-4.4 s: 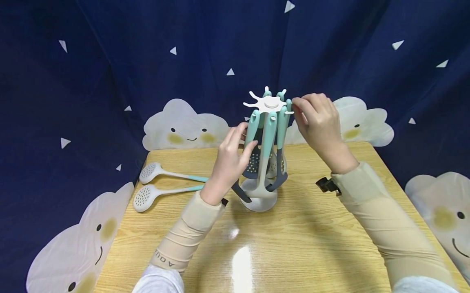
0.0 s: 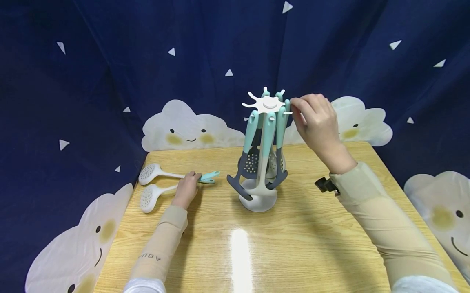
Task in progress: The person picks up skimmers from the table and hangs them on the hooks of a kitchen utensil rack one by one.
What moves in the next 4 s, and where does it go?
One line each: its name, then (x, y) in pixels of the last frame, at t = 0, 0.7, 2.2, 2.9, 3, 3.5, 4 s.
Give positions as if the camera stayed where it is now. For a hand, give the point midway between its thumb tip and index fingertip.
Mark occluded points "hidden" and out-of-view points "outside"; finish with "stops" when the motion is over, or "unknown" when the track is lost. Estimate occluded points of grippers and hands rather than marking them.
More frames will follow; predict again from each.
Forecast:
white skimmer with teal handle: (175, 187) (189, 169) (217, 141) (225, 141) (226, 141) (233, 143) (237, 145)
left hand: (201, 180) (209, 160) (230, 127) (237, 128) (238, 128) (242, 129) (245, 131)

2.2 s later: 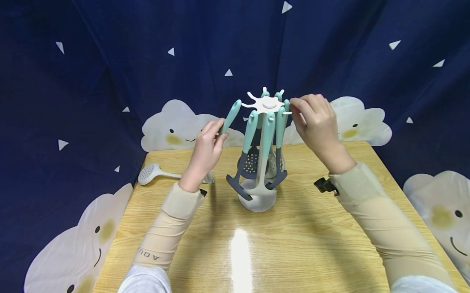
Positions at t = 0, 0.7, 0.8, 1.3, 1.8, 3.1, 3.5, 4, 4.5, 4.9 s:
white skimmer with teal handle: (217, 141) (224, 141) (225, 141) (232, 143) (237, 145) stops
left hand: (229, 127) (237, 128) (238, 129) (242, 129) (245, 131) (219, 148) (224, 172) (241, 187) (245, 190) (245, 191)

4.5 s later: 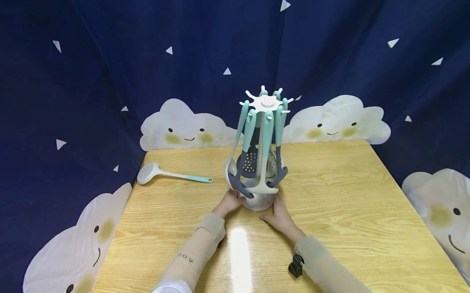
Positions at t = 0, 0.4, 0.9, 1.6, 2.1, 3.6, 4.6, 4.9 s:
dark gray skimmer with teal handle: (244, 156) (244, 156) (244, 156) (246, 158) (249, 160) (262, 162) (267, 162) (267, 162)
white skimmer with teal handle: (236, 144) (236, 144) (236, 144) (236, 147) (236, 149) (244, 155) (249, 156) (249, 156)
left hand: (244, 189) (244, 190) (245, 191) (244, 192) (243, 193) (251, 204) stops

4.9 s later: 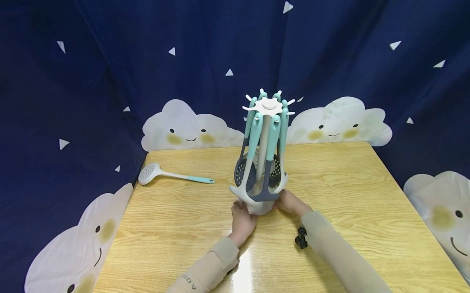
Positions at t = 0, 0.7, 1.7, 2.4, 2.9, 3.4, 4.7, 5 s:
white skimmer with teal handle: (175, 175) (175, 175) (175, 175) (175, 175) (175, 176) (175, 178) (177, 168) (183, 163)
left hand: (251, 206) (233, 206) (206, 181) (202, 178) (199, 180) (199, 180) (200, 163) (203, 155)
right hand: (273, 198) (314, 147) (298, 102) (294, 104) (293, 104) unknown

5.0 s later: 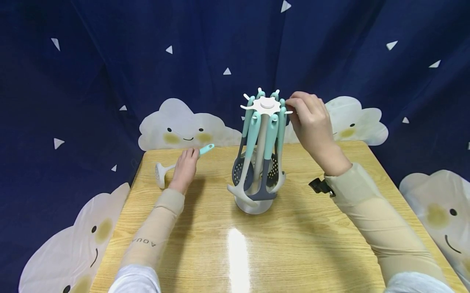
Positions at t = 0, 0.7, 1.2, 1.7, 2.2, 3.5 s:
white skimmer with teal handle: (181, 163) (204, 151) (215, 142) (222, 143) (226, 145) (236, 149)
left hand: (201, 154) (215, 137) (224, 126) (233, 126) (238, 128) (245, 130)

